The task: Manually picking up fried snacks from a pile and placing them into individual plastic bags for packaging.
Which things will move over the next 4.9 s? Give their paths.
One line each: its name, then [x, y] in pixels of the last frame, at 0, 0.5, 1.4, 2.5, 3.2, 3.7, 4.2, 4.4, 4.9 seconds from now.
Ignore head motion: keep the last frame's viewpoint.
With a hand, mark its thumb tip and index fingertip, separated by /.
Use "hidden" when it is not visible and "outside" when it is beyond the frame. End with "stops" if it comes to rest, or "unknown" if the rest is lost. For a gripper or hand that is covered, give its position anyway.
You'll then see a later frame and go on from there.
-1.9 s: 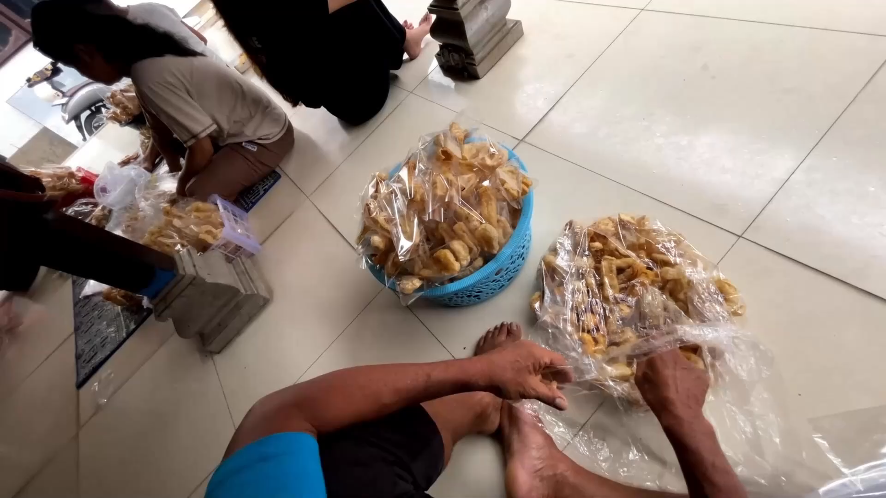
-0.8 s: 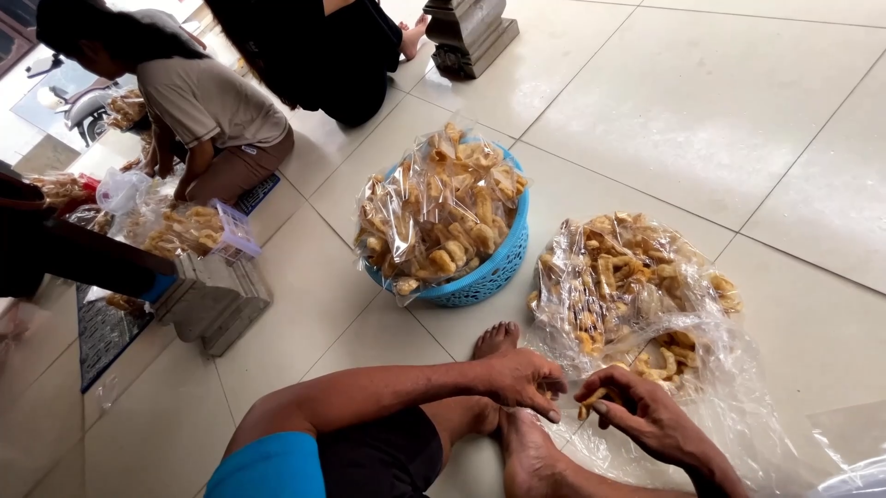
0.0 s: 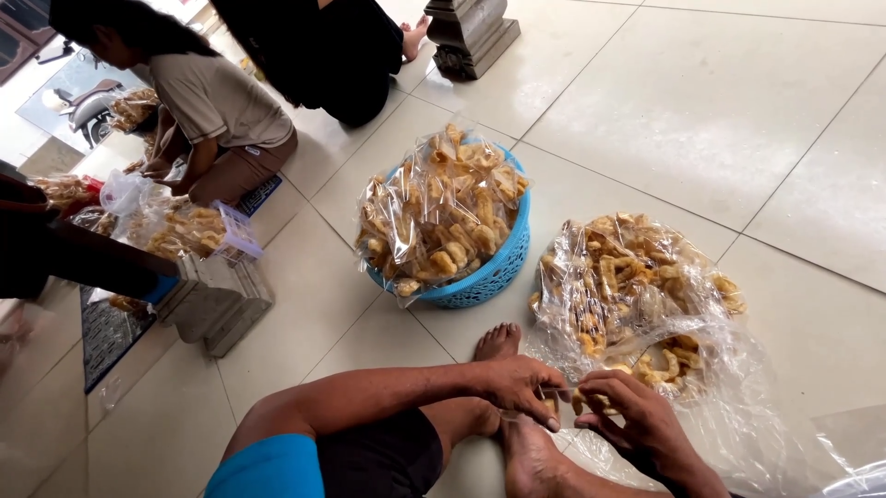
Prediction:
small clear plastic bag: [551, 407] [536, 419] [536, 427] [547, 415] [556, 427] [547, 432] [549, 421] [557, 418] [553, 406]
handful of fried snack pieces: [579, 401] [584, 409] [556, 420] [562, 407] [568, 413] [562, 421] [570, 401] [574, 404] [581, 392]
left hand: [550, 430]/[563, 405] [558, 420]/[573, 410] [566, 406]/[570, 410] [568, 391]/[573, 376] [569, 394]/[570, 387] [568, 398]/[570, 394] [570, 388]/[570, 383] [566, 392]/[575, 381] [558, 417]/[584, 386]
right hand: [577, 424]/[581, 392] [579, 426]/[580, 401] [579, 417]/[583, 412] [583, 423]/[590, 356] [577, 417]/[579, 375] [575, 418]/[579, 385] [577, 417]/[587, 367] [579, 409]/[581, 388] [602, 399]/[599, 379]

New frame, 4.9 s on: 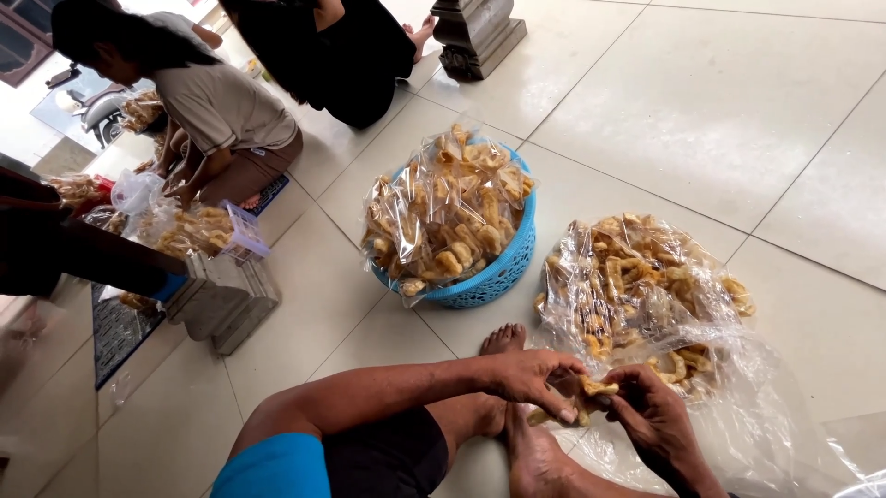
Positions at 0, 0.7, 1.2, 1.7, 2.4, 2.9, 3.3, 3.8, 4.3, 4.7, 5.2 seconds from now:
small clear plastic bag: [559, 408] [558, 417] [564, 403] [569, 400] [559, 406] [532, 420] [523, 418] [538, 425] [562, 425] [557, 422] [548, 418]
handful of fried snack pieces: [587, 394] [586, 403] [581, 397] [579, 398] [571, 398] [559, 406] [551, 402] [541, 421] [563, 422] [561, 419] [550, 416]
left hand: [564, 419]/[590, 388] [570, 425]/[583, 415] [565, 441]/[584, 381] [571, 438]/[567, 393] [565, 440]/[560, 394] [563, 450]/[562, 406] [570, 428]/[559, 398] [582, 400]/[580, 392] [569, 396]/[581, 389] [572, 398]/[579, 396] [575, 388]/[580, 385]
right hand: [608, 402]/[606, 382] [605, 406]/[602, 388] [603, 409]/[603, 405] [599, 417]/[591, 385] [591, 422]/[582, 394] [580, 427]/[568, 415] [578, 430]/[561, 393] [583, 413]/[583, 398] [594, 404]/[596, 387] [591, 419]/[582, 395] [593, 405]/[589, 393]

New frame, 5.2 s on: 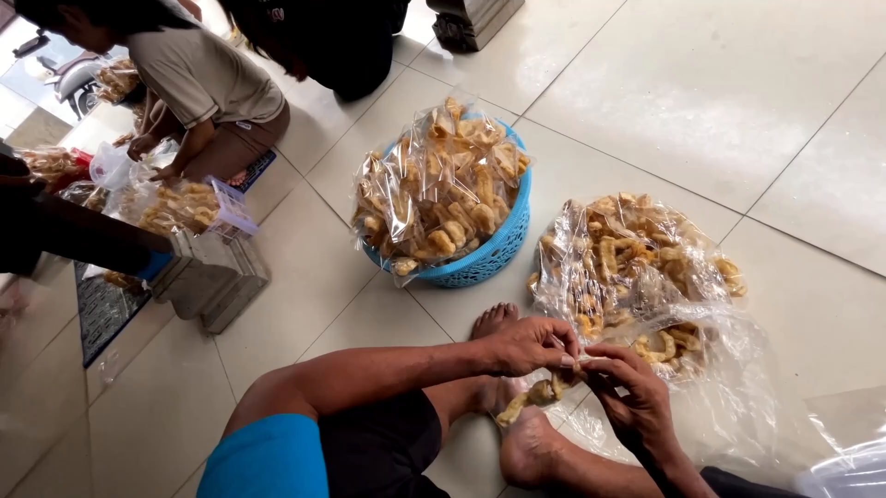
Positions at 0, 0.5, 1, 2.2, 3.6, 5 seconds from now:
small clear plastic bag: [540, 393] [544, 388] [551, 393] [600, 402] [599, 406] [576, 390]
handful of fried snack pieces: [543, 391] [547, 387] [553, 395] [597, 402] [595, 405] [581, 386]
left hand: [567, 364]/[573, 361] [565, 358]/[571, 353] [576, 374]/[575, 369] [517, 381]/[522, 359] [535, 386]/[516, 319] [582, 407]/[598, 398]
right hand: [586, 380]/[581, 369] [591, 373]/[585, 353] [586, 382]/[584, 371] [603, 414]/[618, 363] [621, 408]/[640, 413] [616, 397]/[622, 372]

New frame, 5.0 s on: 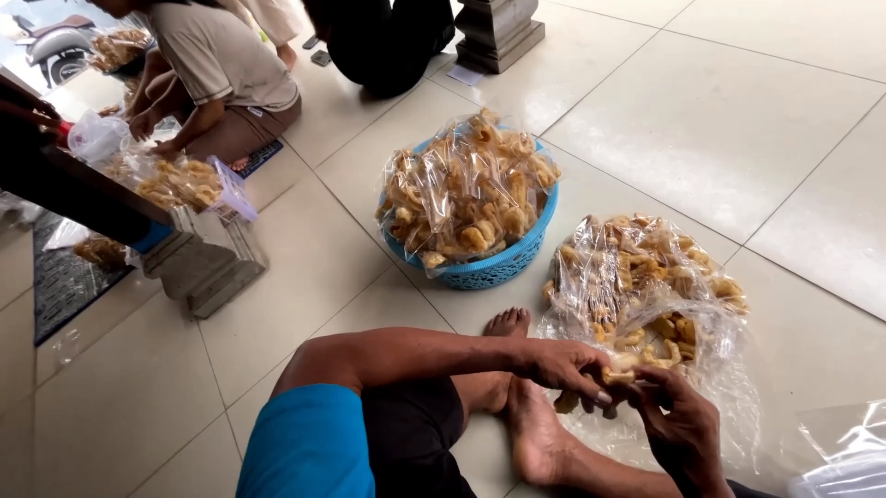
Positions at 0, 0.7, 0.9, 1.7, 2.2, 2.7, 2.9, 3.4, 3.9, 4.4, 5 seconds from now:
small clear plastic bag: [592, 385] [609, 358] [615, 345] [578, 345] [517, 304] [418, 130] hidden hidden hidden hidden hidden
handful of fried snack pieces: [598, 382] [612, 355] [616, 341] [577, 341] [486, 218] [421, 129] hidden hidden hidden hidden hidden
left hand: [599, 400]/[612, 395] [618, 357]/[617, 356] [617, 345]/[622, 344] [583, 359]/[582, 354] [534, 296]/[544, 296] [416, 109]/[420, 112] [404, 121]/[412, 127] [417, 151]/[428, 130] [416, 145]/[420, 121] [581, 299]/[593, 296] [591, 345]/[585, 345]
right hand: [630, 394]/[639, 371] [649, 344]/[645, 345] [642, 340]/[641, 338] [596, 342]/[601, 317] [586, 340]/[588, 317] [620, 363]/[619, 354] [624, 361]/[625, 354] [634, 368]/[634, 359] [640, 372]/[645, 361] [648, 380]/[649, 373] [665, 373]/[669, 363]

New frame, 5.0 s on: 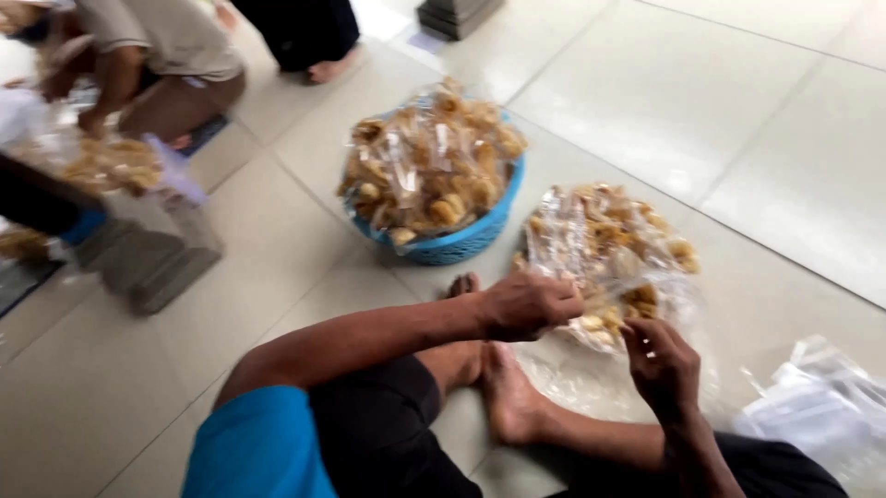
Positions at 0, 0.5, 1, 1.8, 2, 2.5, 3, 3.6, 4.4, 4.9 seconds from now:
large clear bag of fried snacks: [609, 266] [609, 266] [609, 266] [609, 266] [609, 266] [609, 266] [609, 266] [622, 268] [630, 272] [584, 303]
left hand: [563, 308]/[558, 308] [512, 371]/[518, 354] [511, 360]/[519, 337] [496, 356]/[494, 337] [506, 383]/[504, 365] [527, 324]/[527, 303] [513, 263]/[511, 256] [583, 299]/[574, 258] [589, 278]/[582, 282] [504, 244]/[493, 248]
right hand: [632, 329]/[636, 320] outside [488, 344]/[468, 356] [514, 343]/[492, 330] [693, 380]/[684, 352] [674, 354]/[741, 322] [715, 358]/[732, 354] [723, 334]/[720, 335] [729, 292]/[722, 296] [724, 295]/[720, 300]

